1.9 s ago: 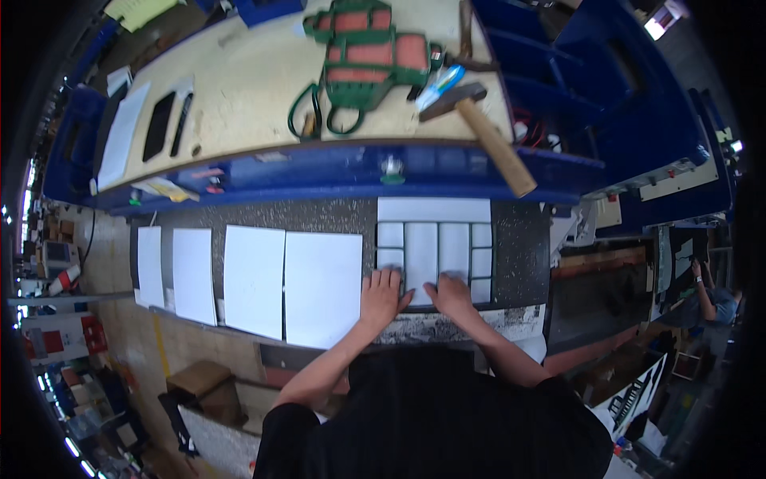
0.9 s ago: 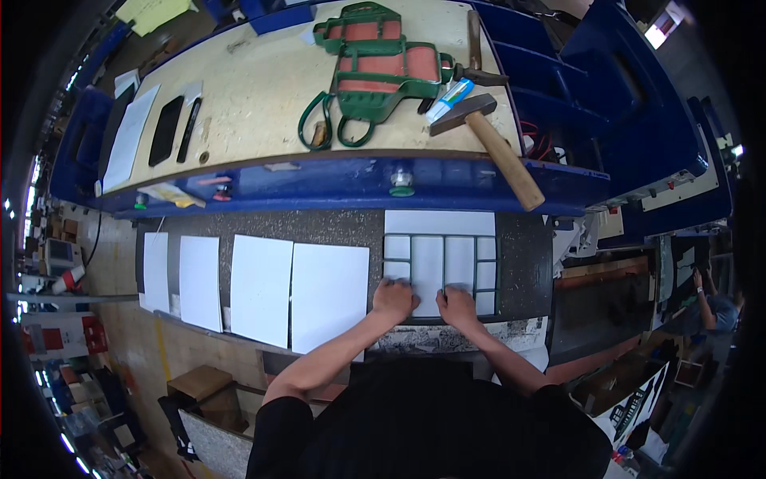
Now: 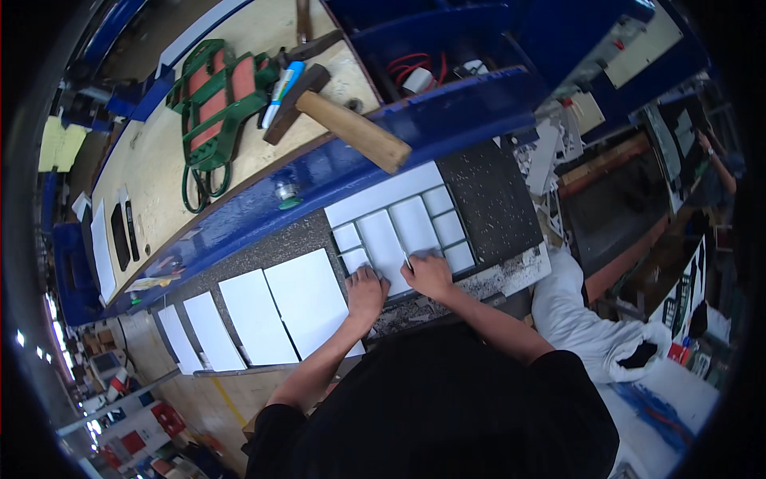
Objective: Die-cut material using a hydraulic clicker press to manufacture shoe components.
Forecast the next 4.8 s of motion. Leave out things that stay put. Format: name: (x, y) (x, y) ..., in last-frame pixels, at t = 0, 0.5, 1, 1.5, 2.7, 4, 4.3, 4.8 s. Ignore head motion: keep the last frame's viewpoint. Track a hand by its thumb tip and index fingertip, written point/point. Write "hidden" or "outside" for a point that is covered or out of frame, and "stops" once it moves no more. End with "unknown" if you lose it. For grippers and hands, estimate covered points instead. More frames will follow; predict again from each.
green metal grid cutting die: (402, 243) (404, 240) (390, 245) (402, 242) (510, 218) (418, 254) (410, 258) (410, 258)
stack of white cut sheets: (311, 302) (311, 302) (311, 302) (311, 302) (311, 302) (273, 310) (236, 320) (229, 320)
stack of white cut sheets: (399, 245) (399, 245) (399, 245) (399, 245) (411, 239) (395, 262) stops
left hand: (386, 280)/(371, 275) (377, 271)/(367, 276) (369, 276)/(360, 283) (379, 276)/(370, 285) (387, 272)/(355, 276) (271, 326)/(262, 331) (230, 334)/(220, 335) (217, 339)/(211, 336)
right hand: (404, 266)/(414, 267) (399, 261)/(405, 265) (394, 271)/(400, 275) (402, 262)/(415, 268) (532, 223)/(531, 238) (414, 225)/(427, 215) (293, 320)/(296, 318) (252, 336)/(262, 338)

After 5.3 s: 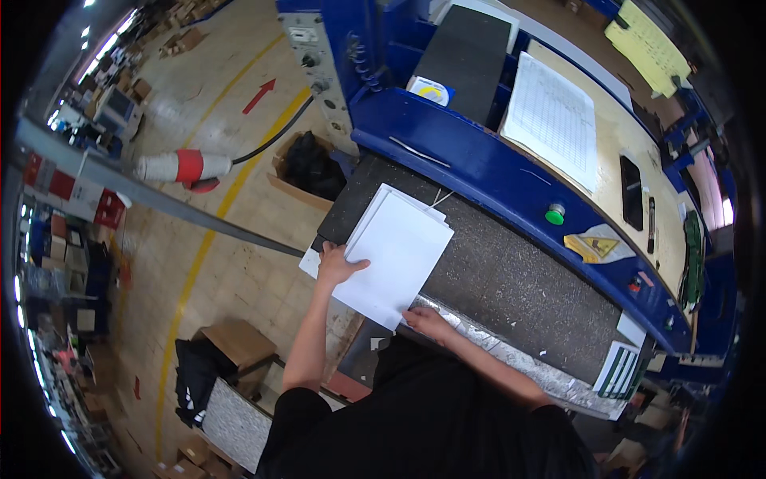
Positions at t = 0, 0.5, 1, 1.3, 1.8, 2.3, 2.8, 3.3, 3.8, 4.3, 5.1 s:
green metal grid cutting die: (620, 371) (620, 371) (620, 371) (620, 371) (620, 371) (620, 371) (620, 371) (619, 373) (614, 369) (613, 386) (604, 406)
stack of white cut sheets: (393, 255) (399, 261) (482, 275) (496, 280) (474, 273) (557, 135) (541, 129) stops
stack of white cut sheets: (614, 369) (614, 369) (614, 369) (614, 369) (614, 369) (614, 369) (614, 369) (614, 369) (614, 369) (612, 369) (450, 273)
left hand: (366, 265)/(347, 249) (375, 274)/(362, 277) (454, 274)/(431, 228) (455, 273)/(443, 260) (443, 266)/(435, 256) (528, 172)/(524, 177) (480, 267)/(484, 282) (586, 313)/(586, 319) (592, 356)/(606, 334) (592, 356)/(596, 341) (400, 293)/(383, 284)
right hand: (401, 312)/(402, 317) (415, 286)/(414, 284) (520, 303)/(532, 296) (550, 321)/(568, 285) (522, 288)/(538, 284) (616, 108)/(636, 81) (513, 370)/(507, 370) (612, 382)/(612, 384) (619, 368)/(618, 372) (627, 385)/(622, 389) (609, 405)/(600, 411)

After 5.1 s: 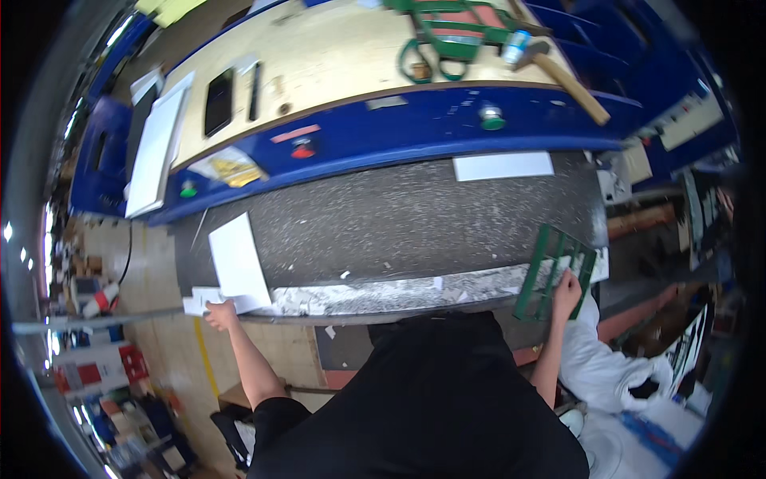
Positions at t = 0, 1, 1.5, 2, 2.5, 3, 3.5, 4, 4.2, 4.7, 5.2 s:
green metal grid cutting die: (555, 274) (567, 350) (565, 328) (500, 266) (329, 247) (313, 241) (213, 248) stops
stack of white cut sheets: (238, 262) (230, 271) (230, 271) (234, 268) (227, 272) (206, 285) (265, 265) (325, 250) (352, 258) (351, 84) (304, 72)
large white sheet material: (503, 166) (465, 172) (418, 180) (418, 180) (418, 180) (418, 180) (418, 180) (479, 178) (404, 176) (356, 198) (353, 199)
left hand: (221, 299)/(206, 300) (454, 189)/(450, 195) (402, 211)/(406, 212) (234, 294)/(215, 301) (231, 298)/(234, 294) (202, 315)/(206, 300) (255, 296)/(267, 285) (235, 206)/(226, 203) (233, 203)/(228, 201) (225, 251)/(224, 253) (224, 257)/(224, 260)
right hand: (565, 267)/(560, 281) (563, 345)/(549, 356) (578, 316)/(567, 330) (528, 231)/(525, 245) (402, 218)/(412, 224) (399, 220)/(410, 226) (352, 242)/(336, 254) (366, 261)/(362, 259) (403, 263)/(400, 259) (432, 64)/(433, 59) (358, 44)/(365, 30)

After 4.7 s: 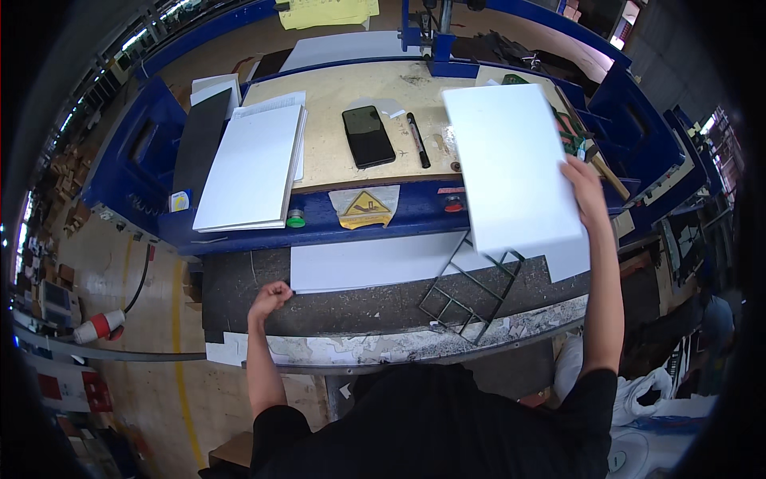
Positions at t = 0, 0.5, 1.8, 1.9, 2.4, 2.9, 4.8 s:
green metal grid cutting die: (472, 289) (472, 289) (477, 289) (476, 287) (472, 298) (358, 286) (328, 288)
stack of white cut sheets: (512, 168) (474, 147) stops
large white sheet material: (419, 259) (422, 258) (422, 260) (421, 257) (405, 270) (422, 269) (461, 262)
left hand: (291, 293)/(289, 295) (290, 299)/(289, 303) (312, 288)/(295, 283) (306, 281)/(291, 283) (311, 313)/(302, 317) (275, 314)/(274, 315) (367, 285)/(354, 282)
right hand: (562, 168)/(554, 162) (517, 140)/(519, 131) (474, 292)/(483, 288) (477, 291)/(486, 288) (467, 295)/(475, 305) (348, 288)/(352, 294) (576, 253)/(588, 252)

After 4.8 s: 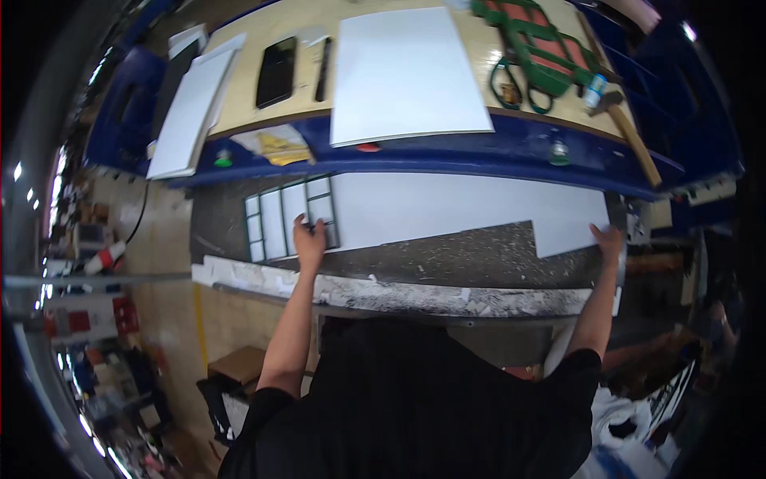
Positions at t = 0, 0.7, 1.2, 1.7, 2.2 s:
green metal grid cutting die: (291, 219) (262, 209) (273, 208) stops
large white sheet material: (431, 207) (396, 209) (358, 203) stops
left hand: (321, 220)/(311, 215) (283, 211)/(277, 205) (228, 224)/(221, 221) (239, 233)/(237, 223) (238, 234)/(235, 221)
right hand: (591, 228)/(608, 231) (562, 247)/(585, 245) (387, 224)/(392, 212) (310, 220)/(316, 209) (305, 224)/(315, 214)

